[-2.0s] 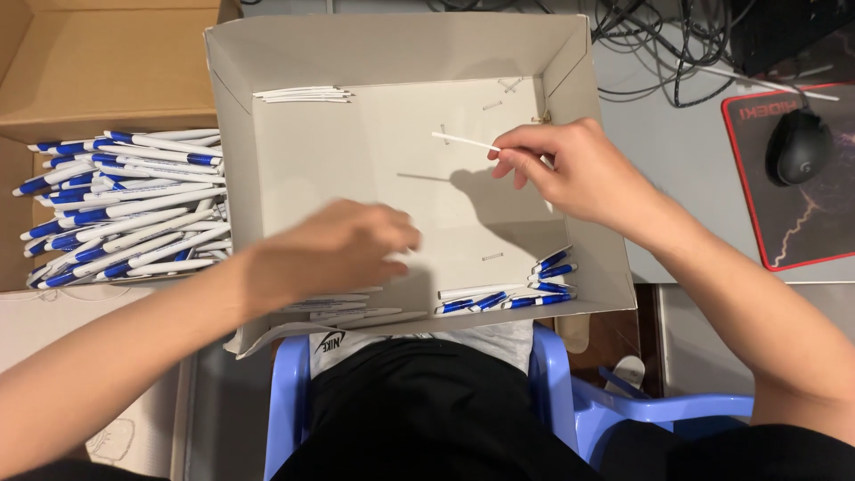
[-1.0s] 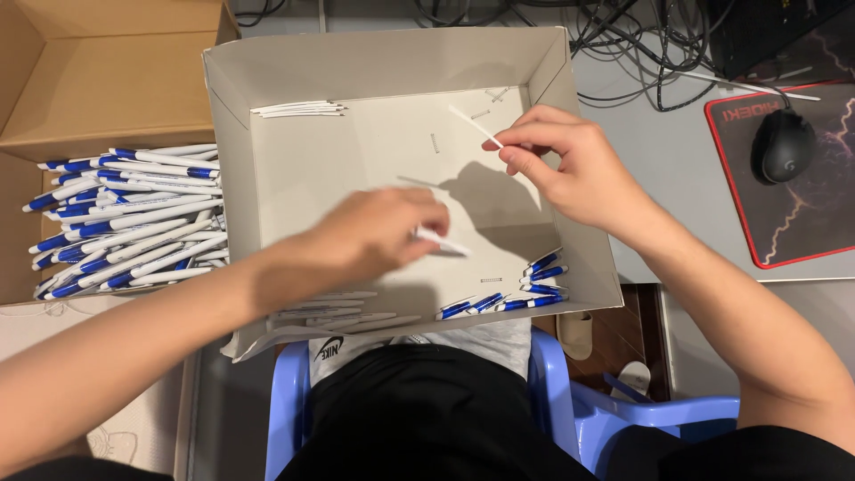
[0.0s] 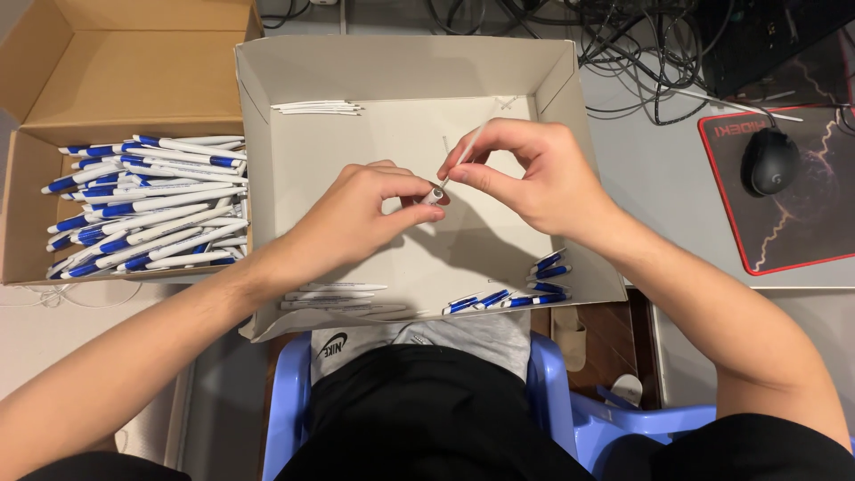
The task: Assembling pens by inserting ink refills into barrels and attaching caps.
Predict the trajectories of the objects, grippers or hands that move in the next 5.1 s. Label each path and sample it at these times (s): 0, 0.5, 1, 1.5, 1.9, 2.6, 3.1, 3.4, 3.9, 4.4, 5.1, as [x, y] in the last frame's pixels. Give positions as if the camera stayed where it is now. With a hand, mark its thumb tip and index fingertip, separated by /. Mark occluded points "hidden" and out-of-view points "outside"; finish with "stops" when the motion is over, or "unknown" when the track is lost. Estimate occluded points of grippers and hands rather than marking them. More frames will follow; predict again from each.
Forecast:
thin white ink refill: [464, 155] [438, 165] hidden hidden hidden hidden hidden hidden hidden hidden hidden
white pen barrel: [429, 202] [416, 203] [395, 185] [393, 187] [395, 184] [388, 185] [376, 189] [374, 189] [362, 189] [363, 164] [354, 174]
blue and white pen cap with clip: [548, 261] [548, 261] [543, 261] [539, 261] [536, 261] [522, 229] [526, 244] [529, 253] stops
left hand: [439, 212]/[438, 212] [431, 207]/[443, 200] [392, 196]/[418, 161] [397, 200]/[418, 173] [399, 198]/[421, 163] [394, 203]/[413, 176] [383, 204]/[388, 182] [383, 201]/[388, 182] [373, 200]/[388, 181] [362, 179]/[370, 169] [348, 191]/[356, 178]
right hand: [453, 170]/[452, 166] [457, 191]/[442, 160] [545, 257]/[535, 248] [548, 263]/[545, 259] [540, 264]/[539, 255] [528, 235]/[525, 225] [519, 247]/[527, 232] [515, 221]/[521, 207] [509, 186]/[509, 177] [505, 193]/[507, 183] [490, 171]/[487, 165]

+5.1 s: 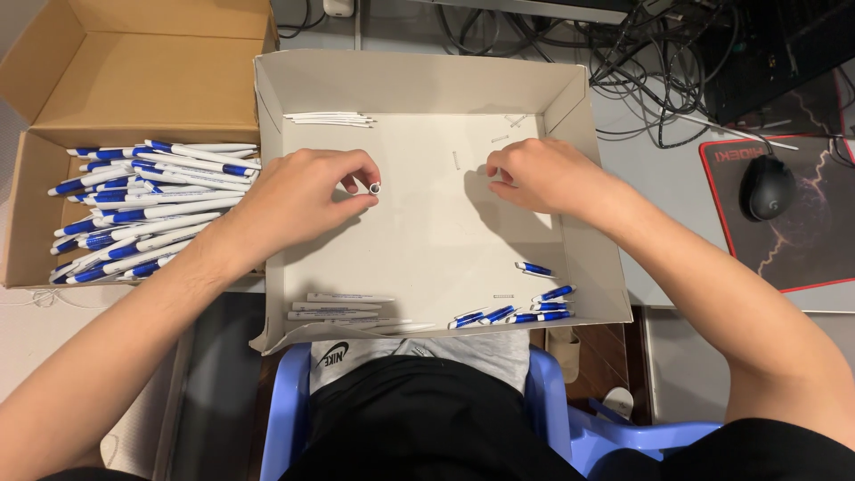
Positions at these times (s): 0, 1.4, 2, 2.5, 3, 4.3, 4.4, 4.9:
thin white ink refill: hidden [409, 176] [440, 135] [485, 186] [549, 158] [441, 169] stops
white pen barrel: [373, 188] [385, 170] [424, 133] [469, 182] [517, 151] [418, 169] stops
blue and white pen cap with clip: [536, 269] [526, 256] [512, 173] [587, 117] [622, 159] [486, 166] [485, 169] [476, 178]
left hand: [363, 203]/[371, 190] [383, 176]/[393, 166] [413, 140]/[423, 143] [467, 187]/[459, 189] [542, 163]/[526, 154] [445, 168]/[459, 160] [444, 164]/[455, 160] [451, 177]/[455, 178]
right hand: [500, 186]/[497, 180] [530, 262]/[533, 256] [512, 187]/[509, 173] [580, 131]/[595, 117] [609, 171]/[613, 152] [482, 175]/[473, 163] [483, 179]/[476, 168] [476, 188]/[461, 177]

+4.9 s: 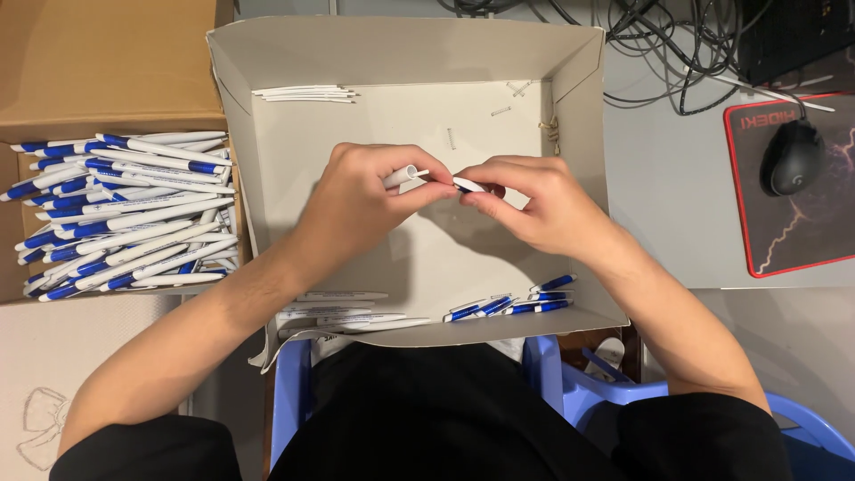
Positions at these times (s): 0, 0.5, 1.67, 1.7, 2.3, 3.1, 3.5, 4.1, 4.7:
thin white ink refill: [422, 174] hidden hidden hidden [441, 197] [457, 192] hidden hidden hidden
white pen barrel: [398, 176] [409, 204] [417, 195] [418, 196] [416, 198] [429, 195] [432, 201] [431, 205] [434, 209]
blue and white pen cap with clip: [469, 186] [477, 180] [485, 173] [486, 172] [488, 167] [491, 183] [489, 189] [484, 192] [481, 204]
left hand: [440, 187]/[444, 189] [448, 196]/[464, 198] [460, 208]/[485, 181] [461, 209]/[486, 181] [456, 210]/[492, 177] [434, 210]/[453, 183] [441, 214]/[453, 196] [439, 219]/[458, 196] [432, 220]/[460, 194]
right hand: [469, 194]/[452, 183] [474, 188]/[459, 184] [479, 176]/[472, 175] [480, 174]/[472, 174] [489, 171]/[463, 153] [484, 190]/[482, 178] [479, 196]/[477, 184] [476, 201]/[474, 189] [473, 209]/[465, 200]

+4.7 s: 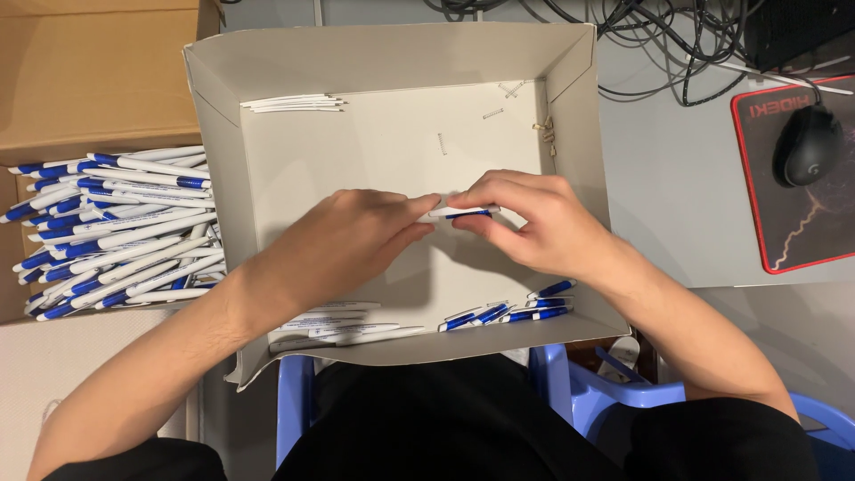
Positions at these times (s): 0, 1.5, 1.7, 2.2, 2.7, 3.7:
blue and white pen cap with clip: [468, 212] [470, 202] [481, 199] [484, 217] [490, 211] [491, 213]
left hand: [419, 230]/[447, 201] [426, 227]/[417, 212] [423, 227]/[444, 209] [444, 239]/[451, 232] [449, 239]/[451, 209] [433, 233]/[435, 208]
right hand: [459, 217]/[450, 209] [474, 213]/[455, 174] [476, 208]/[473, 195] [482, 218]/[478, 205] [484, 222]/[483, 205] [482, 218]/[478, 220]

